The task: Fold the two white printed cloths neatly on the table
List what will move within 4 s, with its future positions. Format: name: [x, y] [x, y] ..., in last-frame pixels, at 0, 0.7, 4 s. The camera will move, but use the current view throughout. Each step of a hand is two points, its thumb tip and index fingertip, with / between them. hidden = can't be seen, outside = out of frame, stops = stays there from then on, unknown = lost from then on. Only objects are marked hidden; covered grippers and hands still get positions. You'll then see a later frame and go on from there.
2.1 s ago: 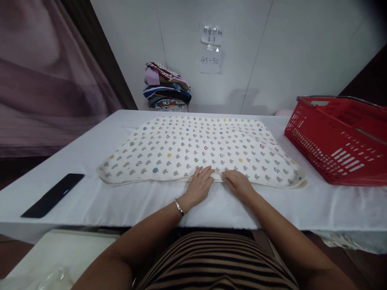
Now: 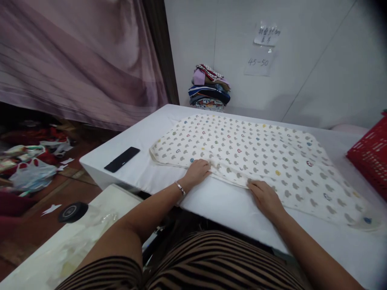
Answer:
right hand: [255, 191]/[246, 186] [256, 191]/[246, 186] [245, 133]/[248, 131]

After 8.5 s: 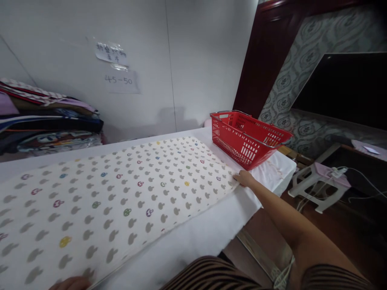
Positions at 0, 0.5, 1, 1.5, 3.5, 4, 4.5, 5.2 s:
right hand: [236, 177]/[238, 180] [238, 176]/[239, 180] [226, 173]/[226, 176] [218, 182]/[216, 184] [236, 174]/[234, 169] [240, 177]/[237, 175] [225, 165]/[220, 161] [214, 156]/[213, 155]

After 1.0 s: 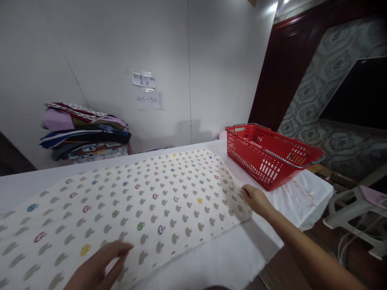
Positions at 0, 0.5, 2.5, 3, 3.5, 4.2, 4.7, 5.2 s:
right hand: [243, 192]/[243, 195] [234, 201]/[232, 204] [255, 193]/[252, 188] [259, 197]/[256, 194] [241, 181]/[236, 177] [229, 170]/[229, 169] unknown

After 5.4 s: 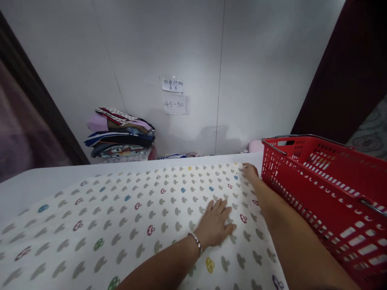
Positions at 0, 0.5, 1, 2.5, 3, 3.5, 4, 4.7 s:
white mushroom-print cloth: [149, 226] [149, 228] [149, 228] [149, 228] [151, 226] [153, 224] [151, 229] [147, 235]

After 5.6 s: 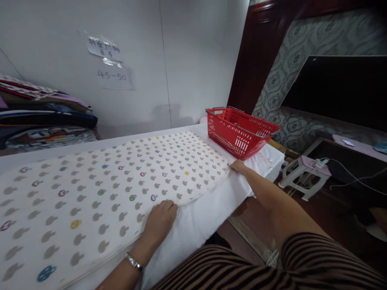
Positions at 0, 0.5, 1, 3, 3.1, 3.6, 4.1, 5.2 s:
left hand: [172, 210]/[174, 213] [175, 209]/[176, 210] [172, 204]/[174, 205] [178, 204]/[184, 203] [178, 204]/[184, 202] [189, 195]/[190, 195] [189, 203]/[192, 201] [191, 199]/[193, 199]

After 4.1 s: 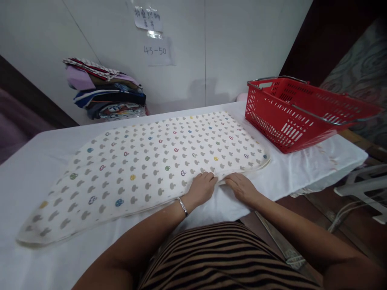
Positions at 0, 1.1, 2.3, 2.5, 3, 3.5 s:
right hand: [228, 185]/[225, 186] [252, 178]/[246, 174] [251, 174]/[244, 170] [251, 172]/[244, 169] [258, 171]/[250, 168] [259, 176]/[251, 172]

